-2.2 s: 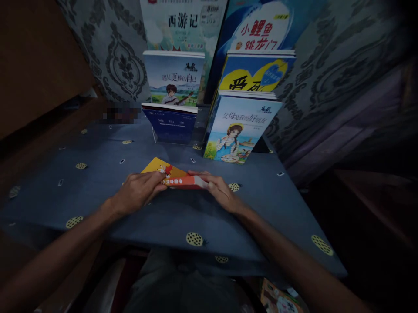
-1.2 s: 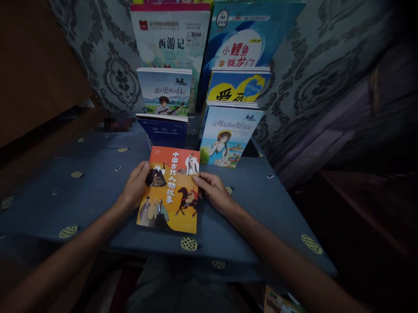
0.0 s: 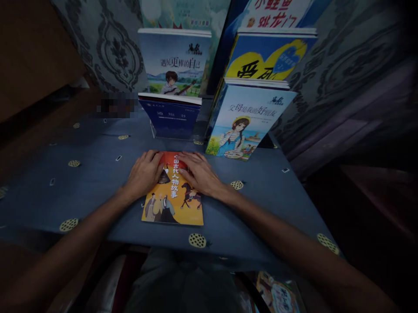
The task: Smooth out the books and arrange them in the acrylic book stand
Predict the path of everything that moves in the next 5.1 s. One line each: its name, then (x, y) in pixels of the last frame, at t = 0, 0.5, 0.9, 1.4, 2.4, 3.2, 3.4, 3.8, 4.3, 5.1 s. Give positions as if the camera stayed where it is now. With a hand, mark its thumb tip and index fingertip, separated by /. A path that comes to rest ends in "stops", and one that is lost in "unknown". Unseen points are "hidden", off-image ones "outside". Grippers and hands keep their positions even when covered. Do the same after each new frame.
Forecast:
orange and yellow illustrated paperback book: (174, 185) (174, 185) (174, 185) (174, 185) (158, 174) (162, 177) (164, 177) (164, 177) (165, 177) (162, 175)
left hand: (162, 161)/(164, 154) (162, 162)/(165, 154) (162, 162)/(164, 155) (161, 163)/(163, 154) (184, 193)/(183, 176) (191, 182)/(186, 171) (191, 182)/(187, 173) (188, 180)/(187, 174) (187, 179)/(187, 173) (156, 203)/(160, 178)
right hand: (180, 169)/(173, 158) (187, 169)/(185, 157) (195, 188)/(188, 177) (197, 192)/(188, 189) (204, 170)/(196, 166) (204, 172)/(197, 168) (204, 172)/(196, 166) (206, 171)/(198, 166) (207, 171)/(200, 167) (197, 184)/(190, 184)

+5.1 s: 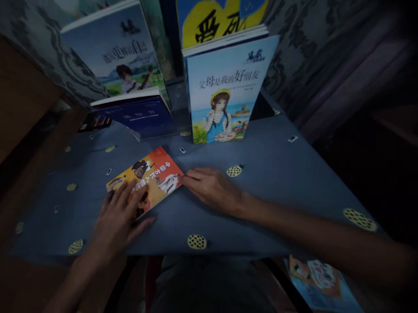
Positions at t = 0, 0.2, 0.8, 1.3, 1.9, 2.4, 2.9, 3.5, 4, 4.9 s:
left hand: (149, 211)/(147, 186) (134, 222)/(127, 194) (152, 219)/(149, 200) (163, 214)/(156, 198) (158, 214)/(159, 198) (155, 213)/(159, 198) (154, 212)/(157, 201) (138, 182)/(138, 168) (128, 164)/(126, 157) (117, 169)/(121, 161)
right hand: (185, 184)/(179, 185) (185, 177)/(178, 179) (178, 157)/(169, 157) (178, 156)/(164, 150) (177, 157)/(164, 153) (165, 182)/(158, 184) (153, 202)/(152, 196) (154, 217)/(152, 180) (156, 220)/(154, 173) (159, 173)/(158, 165)

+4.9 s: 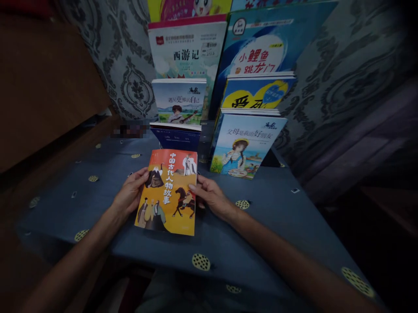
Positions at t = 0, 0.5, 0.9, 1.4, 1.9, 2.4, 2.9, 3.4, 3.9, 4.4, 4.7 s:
orange and yellow illustrated paperback book: (169, 190) (166, 192) (168, 200) (167, 199) (169, 196) (169, 196) (169, 198) (161, 188) (159, 190) stops
left hand: (154, 172)/(154, 167) (138, 192)/(147, 185) (143, 202)/(157, 197) (167, 184)/(172, 179) (165, 221)/(188, 221) (180, 249)/(182, 235) (197, 198)/(189, 190) (186, 195)/(193, 187) (190, 190)/(187, 186) (188, 189)/(186, 188) (188, 198)/(187, 186)
right hand: (187, 185)/(181, 179) (198, 193)/(186, 187) (190, 203)/(181, 201) (186, 189)/(181, 181) (189, 186)/(184, 176) (190, 186)/(185, 178) (204, 170)/(197, 164) (203, 171)/(197, 169) (200, 175)/(193, 173) (202, 175)/(194, 173) (196, 185)/(190, 185)

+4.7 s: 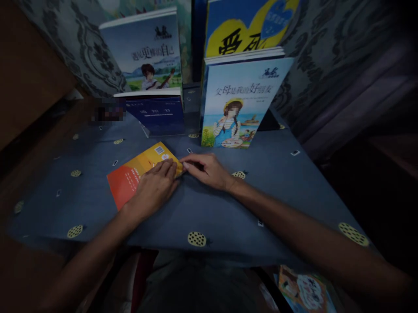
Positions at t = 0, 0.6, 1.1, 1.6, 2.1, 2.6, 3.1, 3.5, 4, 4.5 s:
orange and yellow illustrated paperback book: (144, 177) (146, 173) (151, 167) (151, 168) (151, 168) (151, 167) (156, 169) (164, 178) stops
left hand: (177, 179)/(176, 167) (122, 194)/(128, 181) (151, 205)/(150, 186) (151, 201)/(154, 185) (152, 201)/(155, 186) (146, 193)/(149, 181) (133, 165)/(136, 157) (134, 183)/(142, 173) (138, 186)/(159, 190) (145, 180)/(160, 169)
right hand: (183, 164)/(178, 165) (180, 169)/(176, 168) (181, 165)/(176, 162) (171, 184)/(160, 178) (159, 206)/(143, 200) (159, 210)/(143, 206) (171, 179)/(168, 165) stops

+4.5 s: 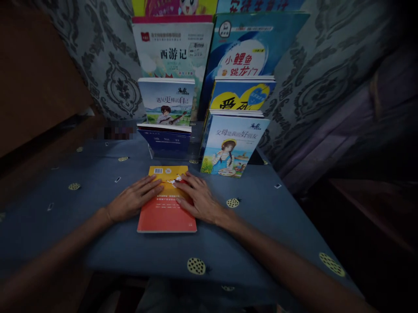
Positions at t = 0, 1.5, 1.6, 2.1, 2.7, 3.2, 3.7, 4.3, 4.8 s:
orange and yellow illustrated paperback book: (168, 197) (168, 197) (168, 197) (168, 196) (160, 189) (158, 174) (162, 152) (166, 143) (157, 143)
left hand: (148, 198)/(165, 189) (152, 200)/(166, 188) (152, 200)/(165, 187) (153, 199)/(165, 187) (149, 194)/(154, 175) (149, 174)/(152, 165) (152, 146)/(152, 142) (152, 139)/(153, 136) (140, 133)/(142, 131)
right hand: (176, 200)/(173, 184) (182, 181)/(177, 173) (182, 181)/(177, 174) (182, 183)/(176, 177) (181, 192)/(174, 175) (177, 177)/(172, 168) (169, 153)/(177, 134) (174, 146)/(177, 128) (192, 117)/(179, 128)

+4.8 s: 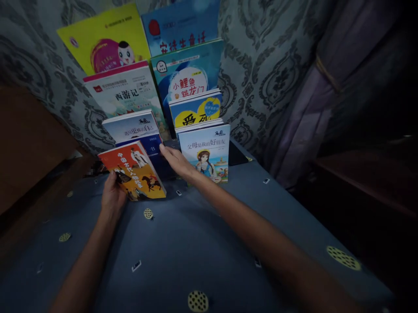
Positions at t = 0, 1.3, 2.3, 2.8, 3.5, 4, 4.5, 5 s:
orange and yellow illustrated paperback book: (135, 172) (122, 182) (134, 150) (138, 154) (146, 162) stops
left hand: (116, 168)/(120, 164) (105, 178)/(108, 171) (122, 154)/(122, 147) (125, 154)/(126, 149) (130, 156)/(123, 153) (128, 157)/(130, 155) stops
right hand: (157, 142)/(152, 153) (157, 145)/(152, 153) (160, 161)/(156, 149) (164, 165)/(162, 164) (161, 168)/(159, 156) (162, 171)/(167, 154) (163, 170)/(165, 152) (164, 169)/(163, 151)

